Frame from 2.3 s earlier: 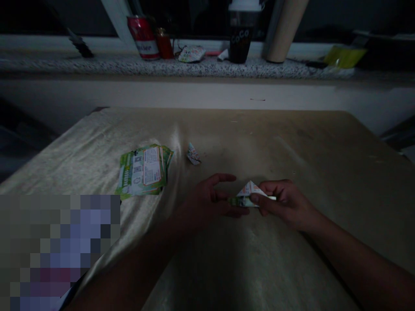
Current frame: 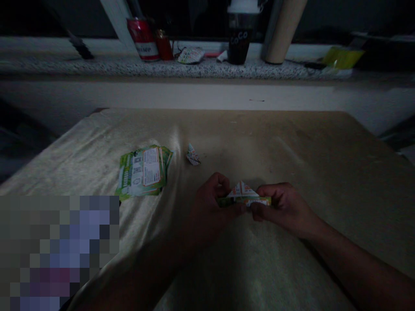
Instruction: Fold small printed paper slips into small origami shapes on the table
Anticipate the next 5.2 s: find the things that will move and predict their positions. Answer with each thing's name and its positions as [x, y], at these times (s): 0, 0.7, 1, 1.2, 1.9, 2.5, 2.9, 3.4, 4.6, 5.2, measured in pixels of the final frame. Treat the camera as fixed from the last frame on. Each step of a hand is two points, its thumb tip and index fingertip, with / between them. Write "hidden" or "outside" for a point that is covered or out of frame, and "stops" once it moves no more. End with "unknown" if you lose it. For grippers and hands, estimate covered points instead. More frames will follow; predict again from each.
folded green and white printed paper slip: [243, 195] [220, 179] [232, 186] [232, 188] [234, 187] [231, 183] [230, 183] [232, 184] stops
left hand: [250, 206]/[228, 193] [228, 190]/[208, 180] [239, 197]/[225, 180] [238, 196]/[227, 181] [244, 208]/[247, 193] [240, 201]/[243, 194] [239, 199]/[241, 197] [243, 201]/[243, 197] [243, 202]/[231, 207] [242, 201]/[230, 203]
right hand: [248, 209]/[254, 215] [266, 182]/[274, 193] [254, 199]/[252, 195] [253, 194]/[254, 196] [259, 201]/[255, 204] [255, 207]/[252, 205] [251, 202]/[251, 203] [251, 201]/[257, 204] [249, 203]/[251, 207] [248, 205]/[247, 211]

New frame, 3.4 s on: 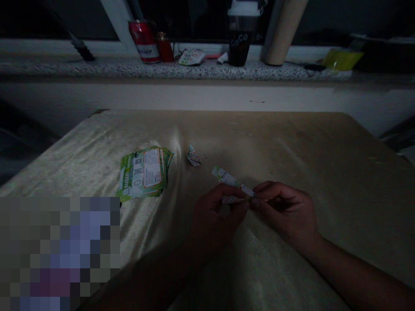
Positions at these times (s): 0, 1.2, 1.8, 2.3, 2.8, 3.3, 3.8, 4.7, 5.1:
folded green and white printed paper slip: [232, 185] [236, 185] [235, 184] [234, 184] [237, 187] [248, 200] [245, 220] [241, 217] [238, 214]
left hand: [243, 202]/[243, 199] [244, 203]/[232, 208] [243, 202]/[230, 204] [241, 203]/[228, 203] [242, 207]/[235, 204] [254, 217]/[243, 178] [244, 207]/[244, 211] [242, 205]/[243, 211] [242, 204]/[241, 207]
right hand: [251, 202]/[258, 205] [249, 205]/[251, 208] [249, 206]/[248, 212] [244, 208]/[249, 216] [249, 208]/[248, 212] [255, 199]/[258, 205] [251, 202]/[251, 202] [247, 206]/[251, 211] [247, 202]/[250, 204]

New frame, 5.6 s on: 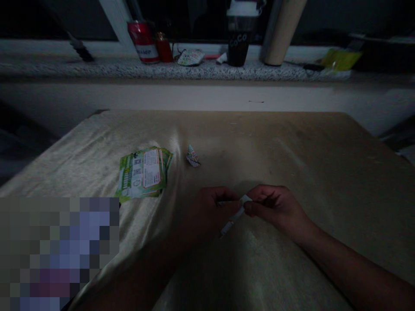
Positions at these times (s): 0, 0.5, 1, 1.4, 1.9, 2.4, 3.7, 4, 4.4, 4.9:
folded green and white printed paper slip: [235, 215] [235, 217] [233, 216] [230, 218] [228, 223] [226, 229] hidden [248, 232] [248, 246] [246, 233]
left hand: [241, 204]/[240, 208] [242, 205]/[240, 210] [243, 201]/[244, 211] [242, 202]/[242, 209] [241, 210]/[241, 220] [243, 218]/[241, 227] [241, 211]/[241, 214] [247, 223]/[245, 227] [251, 229]/[246, 238] [245, 214]/[241, 229]
right hand: [244, 206]/[245, 206] [246, 207]/[244, 207] [246, 206]/[244, 205] [248, 213]/[241, 209] [249, 218]/[241, 213] [253, 229]/[243, 224] [248, 218]/[250, 216] [254, 226]/[262, 238] [254, 227]/[270, 241] [253, 216]/[258, 220]

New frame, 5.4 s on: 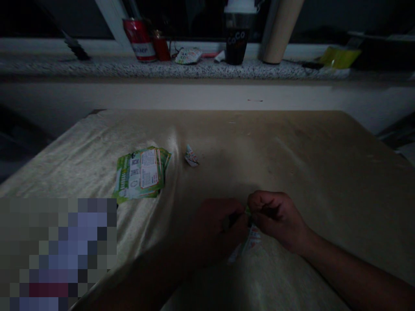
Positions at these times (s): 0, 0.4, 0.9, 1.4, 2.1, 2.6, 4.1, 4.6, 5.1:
folded green and white printed paper slip: [248, 235] [247, 238] [246, 237] [244, 232] [234, 212] [240, 208] [247, 197] [257, 201] [261, 206]
left hand: [244, 219]/[238, 234] [246, 220]/[236, 237] [244, 216]/[237, 234] [242, 212]/[236, 229] [229, 195]/[232, 207] [234, 190]/[238, 185] [247, 212]/[250, 188] [242, 207]/[246, 194] [245, 213]/[250, 201]
right hand: [249, 219]/[258, 223] [247, 214]/[254, 219] [246, 214]/[253, 218] [246, 216]/[255, 221] [247, 211]/[248, 210] [251, 201]/[246, 198] [250, 207]/[246, 180] [254, 203]/[244, 195] [250, 207]/[241, 204]

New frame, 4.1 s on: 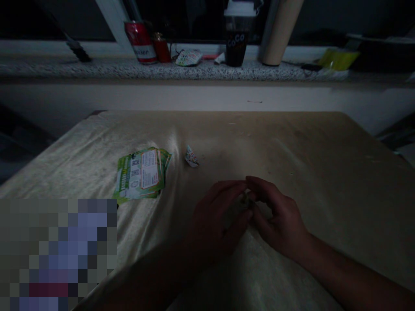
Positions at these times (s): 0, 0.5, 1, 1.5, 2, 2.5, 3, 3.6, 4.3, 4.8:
folded green and white printed paper slip: [246, 198] [257, 201] [260, 206] [265, 209] [264, 208] [247, 186] [253, 192] [245, 203] [247, 201] [248, 195]
left hand: [247, 212]/[250, 189] [241, 208]/[246, 194] [245, 213]/[249, 202] [248, 218]/[250, 210] [246, 217]/[252, 208] [232, 195]/[236, 188] [243, 205]/[242, 194] [228, 215]/[241, 210] [234, 212]/[241, 210] [234, 201]/[237, 199]
right hand: [250, 207]/[246, 180] [253, 203]/[243, 195] [249, 208]/[241, 204] [249, 208]/[240, 207] [247, 206]/[238, 210] [258, 188]/[256, 180] [257, 206]/[253, 200] [253, 222]/[249, 215] [257, 211]/[253, 213] [262, 203]/[256, 201]

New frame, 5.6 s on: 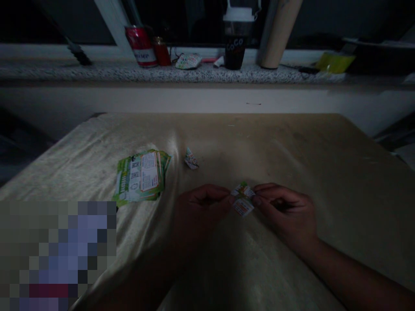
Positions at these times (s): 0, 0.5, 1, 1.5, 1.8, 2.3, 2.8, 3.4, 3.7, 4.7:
folded green and white printed paper slip: [243, 200] [242, 208] [241, 206] [243, 208] [245, 209] [246, 209] [245, 207] [245, 209] [244, 209] [239, 210]
left hand: [233, 198]/[230, 199] [241, 202]/[242, 196] [237, 203]/[237, 192] [235, 203]/[240, 208] [239, 201]/[241, 207] [240, 202]/[241, 208] [240, 201]/[240, 207] [238, 202]/[232, 202] [243, 206]/[242, 202] [236, 201]/[237, 205]
right hand: [254, 198]/[257, 201] [251, 206]/[252, 208] [248, 203]/[253, 206] [248, 204]/[248, 207] [250, 202]/[252, 210] [251, 203]/[254, 209] [252, 202]/[255, 211] [251, 202]/[256, 212] [248, 209]/[252, 218] [246, 208]/[251, 208]

